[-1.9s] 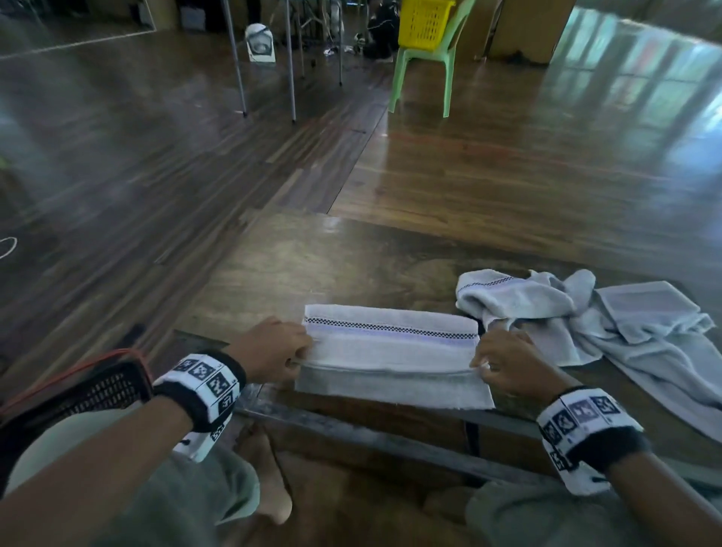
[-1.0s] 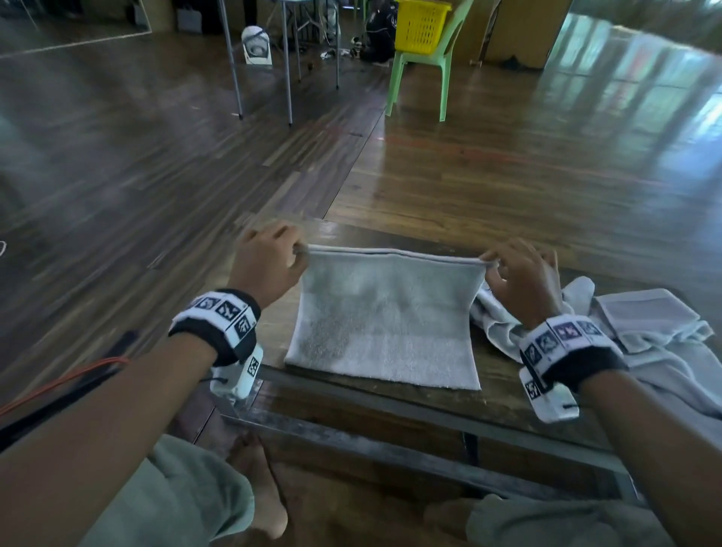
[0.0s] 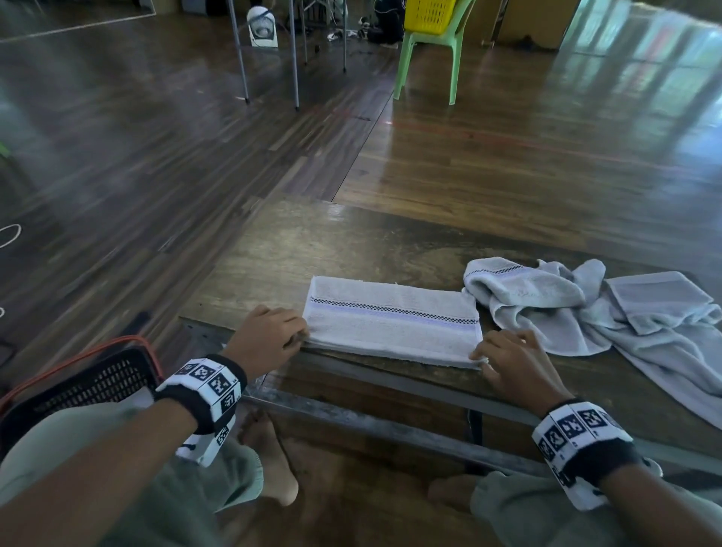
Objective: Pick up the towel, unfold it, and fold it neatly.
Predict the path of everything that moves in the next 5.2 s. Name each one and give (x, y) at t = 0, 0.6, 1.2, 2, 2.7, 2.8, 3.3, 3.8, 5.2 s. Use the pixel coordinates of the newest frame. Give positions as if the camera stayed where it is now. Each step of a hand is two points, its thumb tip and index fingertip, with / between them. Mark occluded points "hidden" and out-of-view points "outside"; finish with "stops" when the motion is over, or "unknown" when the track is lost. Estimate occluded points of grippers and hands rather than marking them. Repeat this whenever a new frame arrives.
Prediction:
white towel with checkered stripe: (393, 323) (393, 332) (405, 333) (396, 346) (396, 344) (397, 345) (387, 344) (388, 343) (354, 314)
left hand: (298, 343)/(300, 341) (280, 362)/(297, 350) (297, 284)/(299, 281) (334, 286)/(339, 280) (367, 287)/(367, 290) (364, 289)/(363, 293) (320, 294)/(319, 295) (322, 286)/(321, 290) (334, 293)/(325, 268)
right hand: (489, 371)/(480, 363) (486, 420)/(477, 390) (525, 317)/(517, 309) (460, 305)/(459, 302) (422, 303)/(423, 305) (420, 303)/(424, 306) (458, 314)/(460, 316) (464, 308)/(463, 310) (446, 326)/(449, 306)

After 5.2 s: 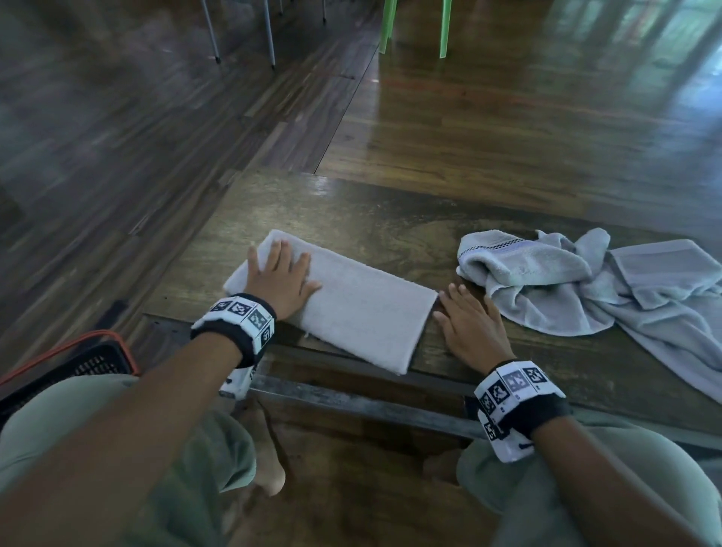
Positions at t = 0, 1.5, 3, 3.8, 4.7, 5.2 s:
white towel with checkered stripe: (338, 300) (377, 306) (362, 332) (371, 337) (376, 328) (371, 332)
left hand: (315, 278)/(304, 250) (406, 331)/(394, 322) (305, 283)/(305, 298) (343, 291)/(344, 294) (366, 313)/(367, 303) (353, 322)/(336, 287)
right hand: (439, 310)/(442, 287) (473, 277)/(459, 261) (383, 285)/(382, 287) (404, 295)/(400, 293) (388, 315)/(390, 291) (391, 317)/(393, 287)

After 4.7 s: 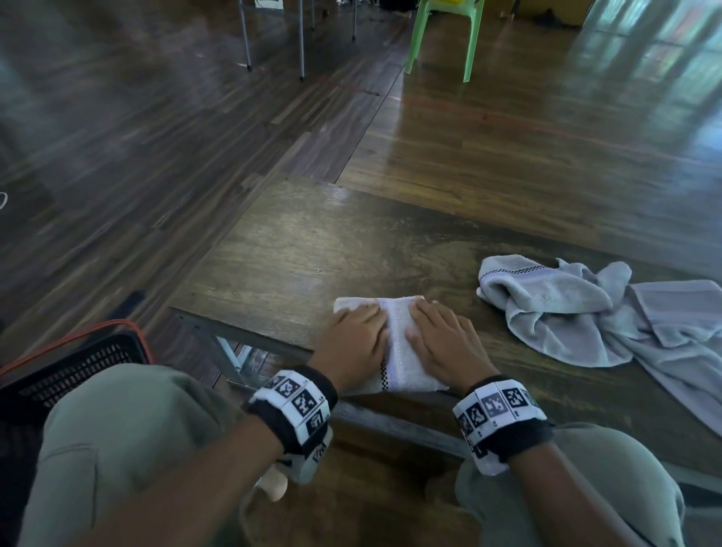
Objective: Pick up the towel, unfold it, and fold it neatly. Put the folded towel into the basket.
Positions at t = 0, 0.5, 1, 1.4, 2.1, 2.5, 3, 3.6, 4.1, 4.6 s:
white towel with checkered stripe: (396, 342) (390, 345) (388, 347) (388, 345) (402, 365) (340, 392) outside (15, 480) (90, 411) (105, 413)
left hand: (389, 326)/(388, 316) (374, 333)/(359, 298) (355, 326)/(336, 303) (361, 327)/(353, 324) (366, 335)/(358, 326) (287, 302)/(281, 277) outside outside (64, 422)/(57, 417) (76, 425)/(70, 419)
right hand: (410, 330)/(411, 306) (411, 332)/(414, 303) (419, 331)/(431, 329) (415, 331)/(419, 346) (437, 344)/(437, 342) (409, 296)/(415, 291) (30, 358)/(33, 336) (81, 444)/(78, 443) (125, 395)/(121, 399) (130, 394)/(138, 391)

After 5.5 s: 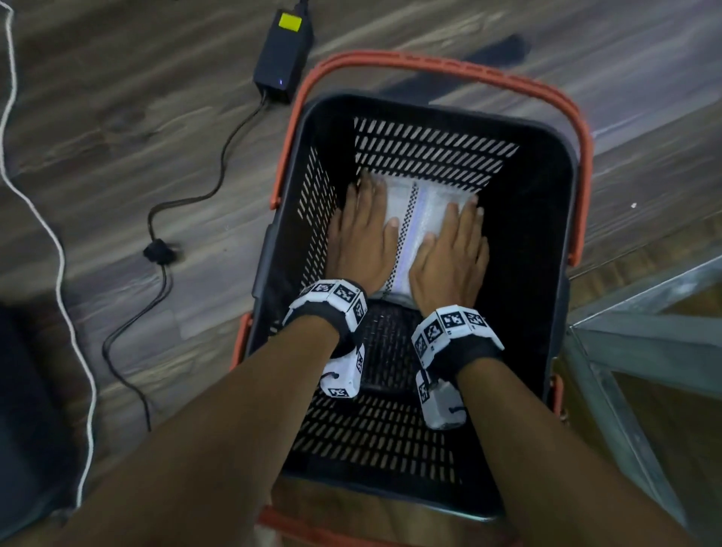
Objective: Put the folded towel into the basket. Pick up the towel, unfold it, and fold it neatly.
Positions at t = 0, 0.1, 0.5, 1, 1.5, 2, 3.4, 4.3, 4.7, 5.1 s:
left hand: (391, 218)/(375, 178) (390, 220)/(375, 180) (394, 237)/(374, 222) unknown
right hand: (432, 238)/(456, 204) (431, 238)/(457, 204) (443, 251)/(454, 239) unknown

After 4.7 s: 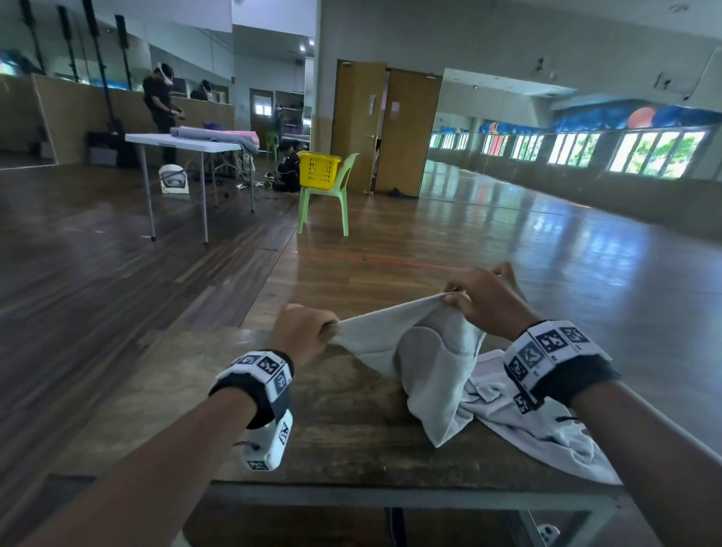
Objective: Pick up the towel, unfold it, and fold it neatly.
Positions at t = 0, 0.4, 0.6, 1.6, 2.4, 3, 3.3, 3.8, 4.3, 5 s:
white towel with checkered stripe: (426, 355) (404, 352) (388, 321) (375, 227) (337, 291) (331, 411) (333, 413) (337, 413) (339, 417) (341, 420)
left hand: (341, 325)/(332, 338) (297, 267)/(289, 273) (285, 230)/(271, 235) outside (266, 188)/(257, 190) (259, 448)/(259, 451) (264, 453)/(269, 451) (263, 448)/(265, 445) (254, 474)/(262, 468) (263, 477)/(260, 474)
right hand: (445, 291)/(444, 295) (447, 275)/(450, 279) (457, 244)/(463, 248) (555, 12)/(553, 9) (431, 195)/(432, 198) (415, 447)/(410, 452) (420, 453)/(413, 457) (436, 456)/(429, 450) (430, 471)/(425, 472) (429, 475)/(422, 473)

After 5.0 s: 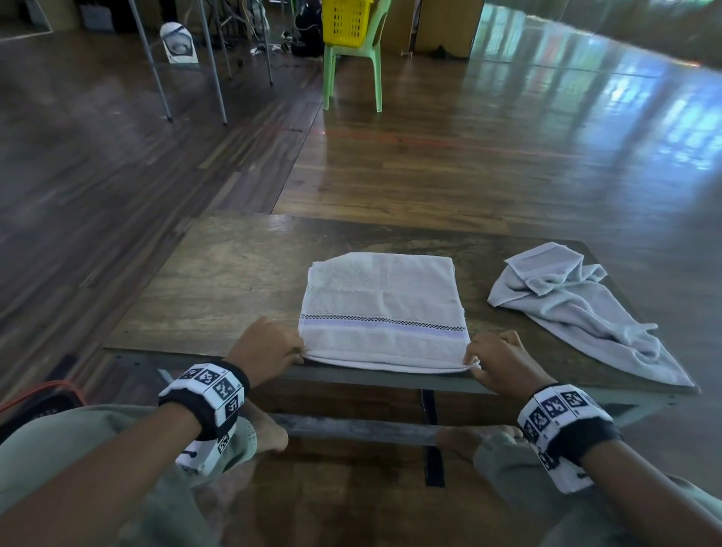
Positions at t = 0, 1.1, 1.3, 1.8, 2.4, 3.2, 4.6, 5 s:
white towel with checkered stripe: (384, 312) (402, 245) (405, 228) (402, 294) (383, 305) (380, 313) (374, 326) (372, 321)
left hand: (302, 359)/(300, 355) (296, 149)/(296, 143) (295, 160)/(296, 157) (293, 175)/(293, 177) (299, 301)/(297, 302) (302, 353)/(303, 338) (297, 278)/(294, 283) (302, 276)/(300, 280)
right hand: (472, 365)/(465, 362) (544, 173)/(536, 167) (546, 180)/(543, 178) (537, 202)/(539, 196) (477, 310)/(473, 308) (469, 366)/(463, 346) (461, 291)/(458, 301) (444, 286)/(441, 292)

